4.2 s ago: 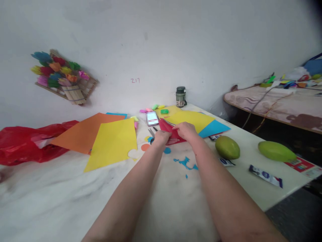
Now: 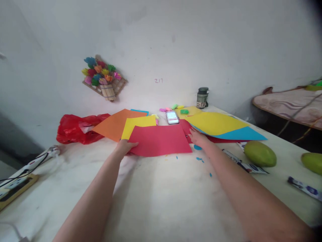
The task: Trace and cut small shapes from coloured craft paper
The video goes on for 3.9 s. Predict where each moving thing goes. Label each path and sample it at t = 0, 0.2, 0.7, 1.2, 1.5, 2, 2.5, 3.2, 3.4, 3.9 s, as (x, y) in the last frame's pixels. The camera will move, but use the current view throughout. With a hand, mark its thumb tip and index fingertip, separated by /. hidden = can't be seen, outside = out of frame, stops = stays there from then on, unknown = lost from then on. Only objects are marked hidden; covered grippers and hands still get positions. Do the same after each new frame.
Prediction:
red paper sheet: (159, 141) (158, 140) (154, 143) (154, 143) (154, 143) (154, 143) (152, 143) (144, 128) (142, 125) (148, 131)
yellow paper sheet: (138, 127) (138, 127) (137, 129) (138, 128) (127, 119) (110, 126) (108, 129) stops
left hand: (139, 141)/(134, 143) (130, 137)/(125, 144) (124, 140)/(121, 144) (127, 139)/(125, 140) (111, 127)/(109, 129) (91, 131)/(85, 132) (135, 142)/(126, 141) unknown
right hand: (185, 134)/(183, 129) (184, 131)/(182, 129) (165, 149)/(165, 137) stops

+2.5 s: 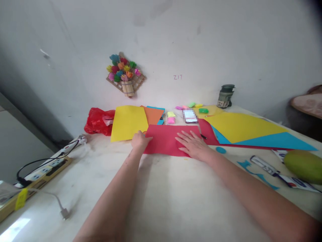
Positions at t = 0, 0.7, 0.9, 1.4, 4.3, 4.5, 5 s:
red paper sheet: (170, 140) (163, 125) (162, 121) (167, 128) (169, 126) stops
small yellow paper flower: hidden hidden hidden hidden (186, 135) (187, 129) (194, 128)
right hand: (181, 149)/(176, 139) (195, 131)/(194, 124) (184, 139)/(182, 132) (188, 140)/(183, 137) unknown

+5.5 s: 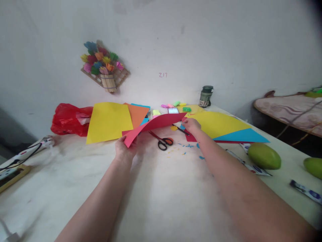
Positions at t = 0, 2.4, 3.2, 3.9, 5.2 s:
red paper sheet: (154, 124) (142, 130) (141, 128) (142, 128) (146, 136)
black-handled scissors: (162, 141) (162, 141) (161, 142) (172, 134) (175, 135)
orange paper circle: (169, 141) (169, 141) (169, 141) (169, 141) (144, 144)
left hand: (127, 136)/(128, 131) (131, 137)/(129, 137) (132, 136)/(129, 135) (133, 137)/(130, 135) (134, 153)/(126, 155)
right hand: (183, 124)/(183, 124) (189, 127)/(184, 125) (164, 145)/(161, 142) (176, 135)/(173, 134) (148, 146)/(142, 146)

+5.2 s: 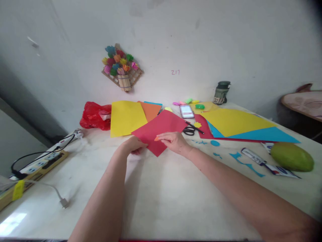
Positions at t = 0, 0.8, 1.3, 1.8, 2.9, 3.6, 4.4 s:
orange paper circle: (158, 138) (156, 150) stops
left hand: (149, 146)/(142, 147) (153, 144)/(153, 135) (156, 151)/(154, 136) (156, 151)/(153, 136) unknown
right hand: (162, 140)/(156, 140) (162, 151)/(156, 153) (160, 152)/(156, 151) (158, 151)/(155, 146) (162, 147)/(155, 145) (162, 148)/(155, 145) (160, 150)/(155, 147)

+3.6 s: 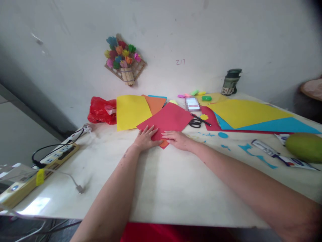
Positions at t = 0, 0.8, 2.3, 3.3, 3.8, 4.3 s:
black pencil: (201, 120) (201, 120) (198, 117) (177, 122) (178, 128) (178, 131)
right hand: (167, 140)/(161, 138) (165, 143)/(161, 139) (204, 121)/(203, 118) (174, 120)/(178, 121) (169, 128)/(170, 128) (166, 132)/(164, 133)

